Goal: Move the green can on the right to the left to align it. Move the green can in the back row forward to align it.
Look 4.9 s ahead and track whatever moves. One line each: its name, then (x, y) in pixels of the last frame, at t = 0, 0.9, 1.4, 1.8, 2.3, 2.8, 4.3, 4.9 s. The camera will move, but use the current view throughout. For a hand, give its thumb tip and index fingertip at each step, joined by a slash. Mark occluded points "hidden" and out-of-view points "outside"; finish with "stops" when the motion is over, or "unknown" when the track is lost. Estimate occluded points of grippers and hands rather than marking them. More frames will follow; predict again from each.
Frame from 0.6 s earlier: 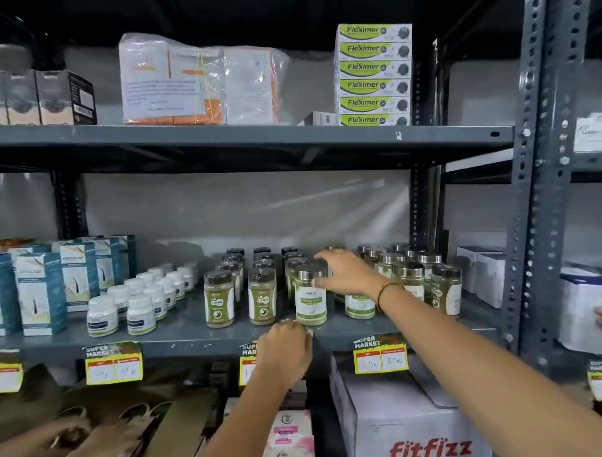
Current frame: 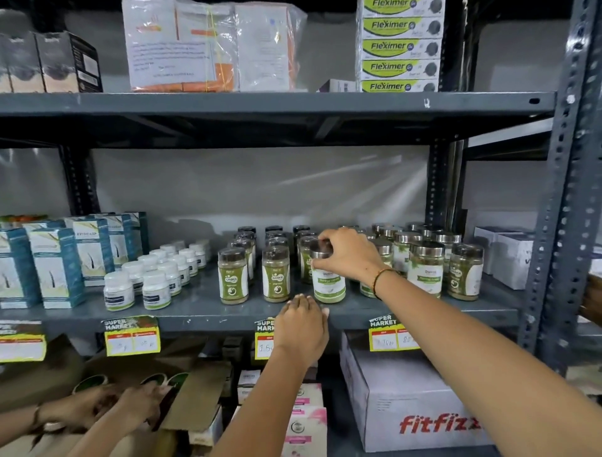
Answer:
silver-lidded jar with white and green label: (328, 274) (506, 272) (498, 277) stops
dark-lidded jar with olive green label: (465, 272) (465, 272) (465, 272) (465, 272) (460, 269) (461, 243) (319, 272) (318, 271)
left hand: (324, 307)/(308, 295) (323, 311)/(310, 305) (324, 313)/(309, 305) (323, 315)/(309, 307) (326, 315)/(309, 309) (324, 314)/(309, 304) stops
right hand: (310, 261)/(319, 246) (472, 248)/(505, 243) (474, 261)/(501, 249) (469, 262)/(498, 251) (449, 265)/(452, 239) (447, 242)/(453, 218) (314, 268)/(308, 244) (378, 229)/(382, 211)

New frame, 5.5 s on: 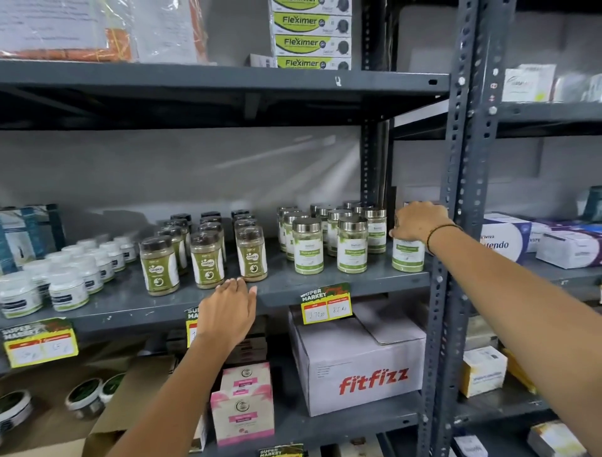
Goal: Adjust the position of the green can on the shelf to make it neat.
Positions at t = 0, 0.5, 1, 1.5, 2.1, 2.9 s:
silver-lidded jar with white and green label: (408, 246) (392, 241) stops
right hand: (393, 230)/(403, 220) (382, 233)/(382, 213) (383, 233)/(379, 213) (342, 235)/(353, 219) (330, 226)/(345, 200) (244, 249)/(249, 223)

